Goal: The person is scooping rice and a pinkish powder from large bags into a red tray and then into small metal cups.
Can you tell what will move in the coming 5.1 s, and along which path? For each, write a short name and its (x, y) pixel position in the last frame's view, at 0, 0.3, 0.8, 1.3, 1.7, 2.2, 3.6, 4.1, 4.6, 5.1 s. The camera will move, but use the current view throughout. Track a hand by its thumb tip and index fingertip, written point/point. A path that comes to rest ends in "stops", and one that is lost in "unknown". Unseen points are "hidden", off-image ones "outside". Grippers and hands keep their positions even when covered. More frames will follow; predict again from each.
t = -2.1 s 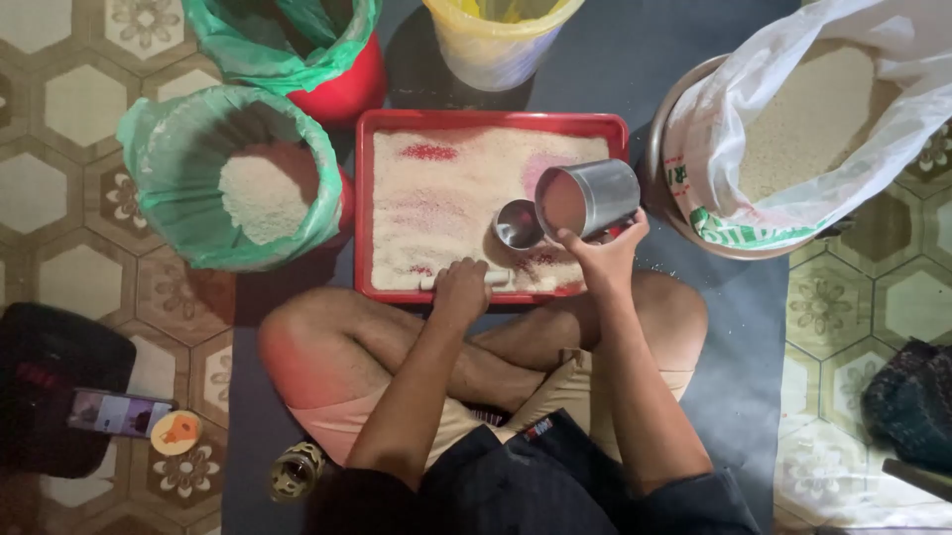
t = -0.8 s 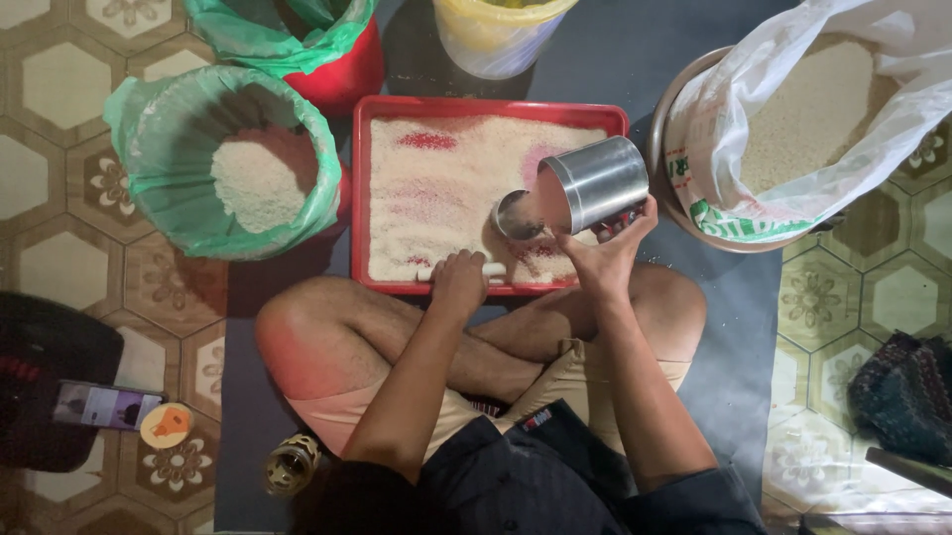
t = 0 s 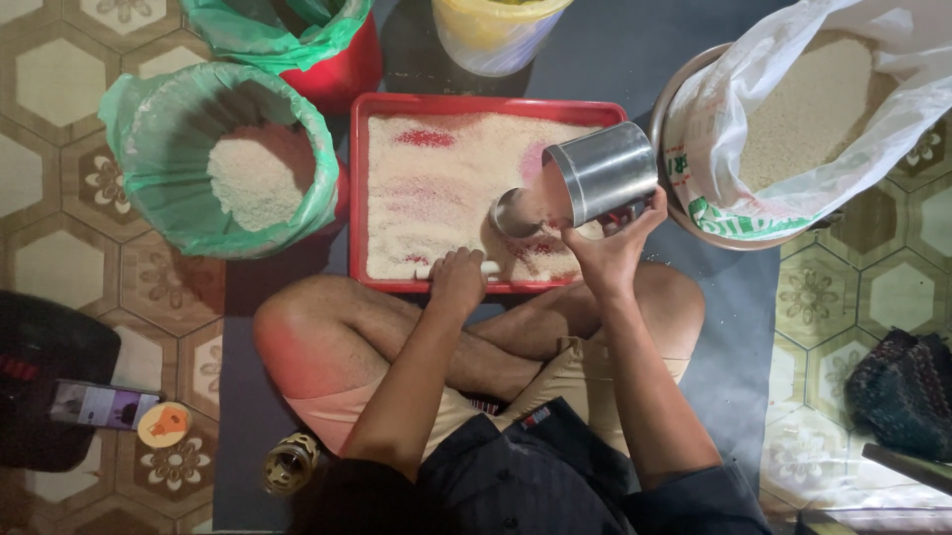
large steel cup: (601, 172) (600, 171) (598, 170) (598, 168) (597, 167) (599, 162) (594, 159) (580, 167) (624, 165) (625, 164)
short white pipe: (457, 270) (455, 269) (454, 268) (453, 268) (454, 256) (429, 218) (412, 212) (455, 210) (523, 230) (554, 224)
left hand: (484, 274)/(479, 260) (485, 274)/(480, 259) (482, 271)/(479, 258) (481, 272)/(478, 259) (478, 258)/(480, 240) (441, 219)/(419, 195) (417, 210)/(394, 195) (447, 233)/(437, 225) (515, 272)/(512, 246) (546, 270)/(531, 260)
right hand: (563, 223)/(657, 187) (560, 226)/(656, 187) (563, 224)/(655, 183) (556, 224)/(654, 184) (555, 221)/(653, 180) (560, 214)/(663, 174) (562, 218)/(659, 167) (559, 220)/(640, 174) (581, 205)/(681, 179) (581, 203)/(680, 179)

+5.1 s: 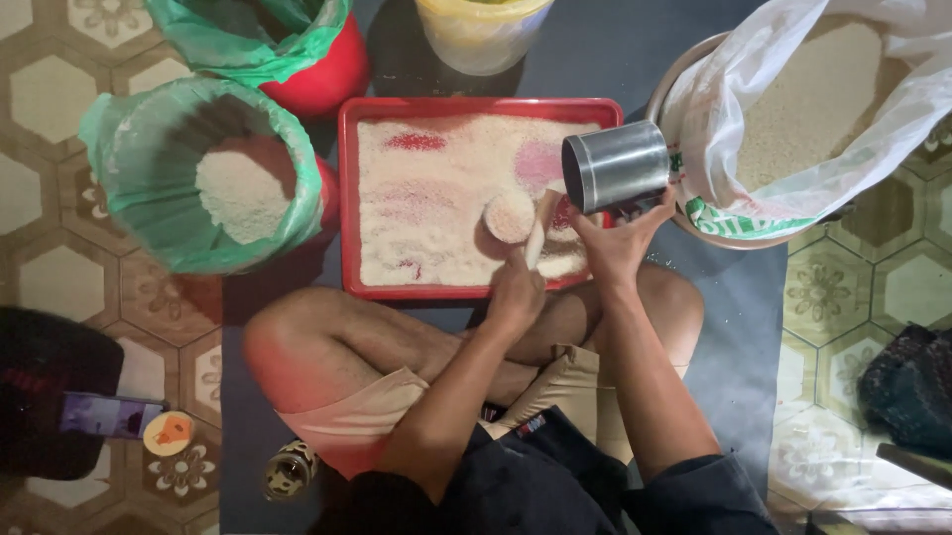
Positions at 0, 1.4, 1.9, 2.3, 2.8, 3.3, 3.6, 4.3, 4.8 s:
small steel cup: (509, 217) (509, 217) (513, 218) (499, 208) (270, 164) (230, 180) (224, 180) stops
short white pipe: (538, 233) (526, 263) (508, 277) stops
left hand: (540, 275)/(525, 265) (499, 286)/(493, 270) (525, 257)/(483, 201) (521, 233)/(477, 181) (295, 160)/(191, 122) (189, 172)/(162, 152) (171, 158)/(163, 146) (161, 168)/(171, 155) (148, 171)/(177, 162)

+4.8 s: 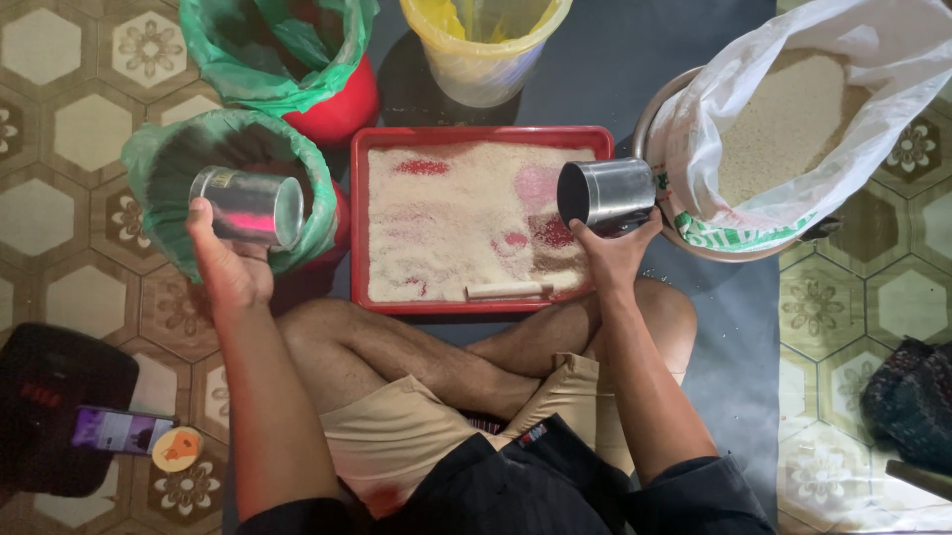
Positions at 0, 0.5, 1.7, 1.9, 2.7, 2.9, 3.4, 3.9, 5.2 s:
large steel cup: (607, 192) (608, 191) (608, 192) (609, 192) (608, 191) (607, 193) (604, 196) (586, 202) (529, 173)
small steel cup: (248, 207) (247, 206) (247, 208) (248, 209) (249, 210) (252, 211) (394, 225) (428, 244) (514, 254)
left hand: (191, 197)/(215, 191) (187, 195)/(217, 189) (182, 200)/(215, 187) (183, 201)/(217, 188) (184, 199)/(215, 193) (187, 200)/(222, 193) (386, 201)/(389, 197) (431, 236)/(393, 225) (509, 295)/(492, 237)
right hand: (569, 221)/(653, 207) (568, 221)/(654, 208) (569, 222)/(655, 207) (569, 220)/(657, 207) (573, 225)/(655, 207) (573, 224)/(653, 206) (572, 228)/(650, 207) (555, 225)/(629, 204) (494, 237)/(522, 237)

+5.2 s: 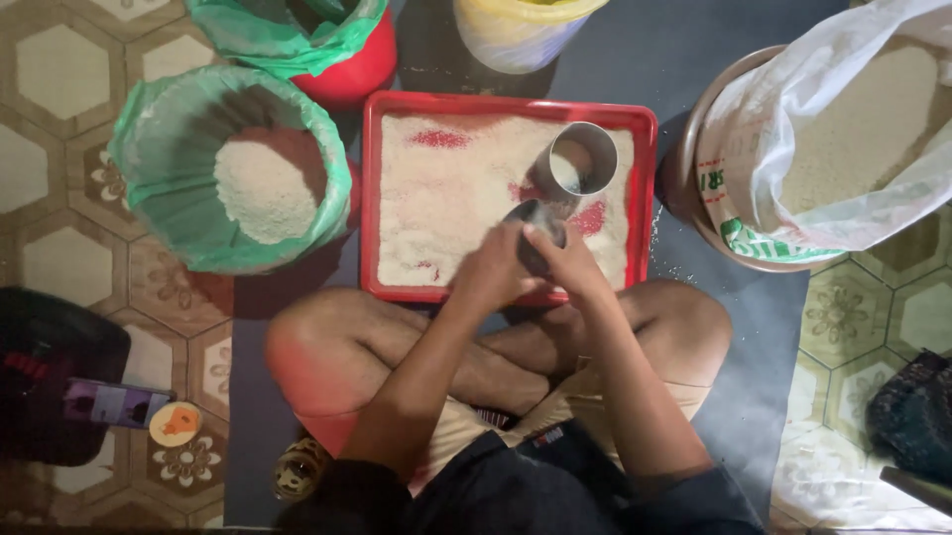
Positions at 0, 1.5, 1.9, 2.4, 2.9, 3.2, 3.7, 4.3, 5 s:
small steel cup: (537, 238) (586, 187) (626, 132) (622, 223) (560, 261) (507, 235) (606, 191) (640, 157) (584, 233)
short white pipe: (524, 275) (524, 275) (532, 278) (450, 198) (423, 198) stops
left hand: (533, 286)/(520, 221) (448, 216)/(429, 208) (531, 277)/(526, 273) (450, 209)/(445, 191) (473, 231)/(457, 227) (474, 241)/(472, 231) (516, 176)/(502, 153) (526, 198)/(528, 172) (487, 219)/(469, 219)
right hand: (522, 222)/(548, 220) (570, 208)/(624, 192) (598, 180)/(644, 131) (592, 247)/(660, 199) (526, 284)/(587, 246) (475, 253)/(527, 227) (580, 214)/(649, 197) (604, 191)/(679, 151) (556, 250)/(617, 219)

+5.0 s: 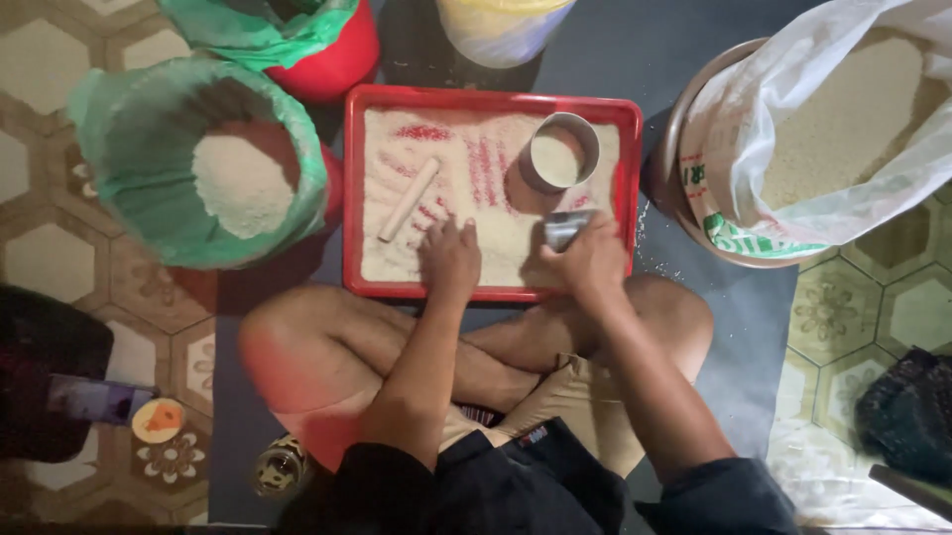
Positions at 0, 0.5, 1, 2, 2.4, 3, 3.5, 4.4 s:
large steel cup: (561, 155) (561, 155) (561, 155) (560, 153) (560, 206) (579, 184) (566, 183) (567, 180)
small steel cup: (570, 232) (507, 226) (602, 133) (451, 191) (488, 196) (497, 194) stops
short white pipe: (409, 199) (409, 199) (409, 199) (409, 199) (409, 199) (403, 185) (424, 196) (408, 222)
left hand: (473, 220)/(456, 220) (480, 224)/(478, 208) (478, 262)/(451, 253) (476, 211)/(421, 169) (504, 224)/(485, 162) (405, 218)/(387, 201) (422, 229)/(413, 211) (426, 228)/(406, 212)
right hand: (542, 250)/(602, 217) (501, 234)/(524, 229) (570, 174)/(644, 124) (563, 174)/(603, 176) (571, 219)/(572, 224) (583, 195)/(584, 207) (570, 201)/(582, 195) (540, 210)/(615, 187)

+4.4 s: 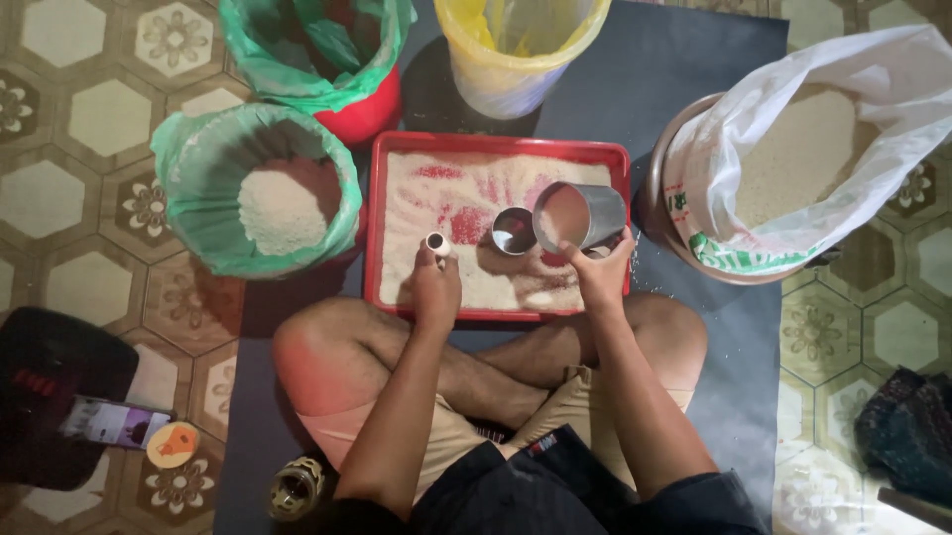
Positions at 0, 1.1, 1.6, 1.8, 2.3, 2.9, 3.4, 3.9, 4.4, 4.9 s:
large steel cup: (579, 217) (589, 206) (586, 202) (586, 199) (592, 194) (595, 190) (594, 188) stops
right hand: (556, 242)/(621, 225) (554, 241)/(641, 217) (551, 242)/(637, 213) (552, 243)/(637, 211) (558, 240)/(646, 208) (557, 235)/(650, 203) (553, 234)/(650, 200) (555, 231)/(651, 195) stops

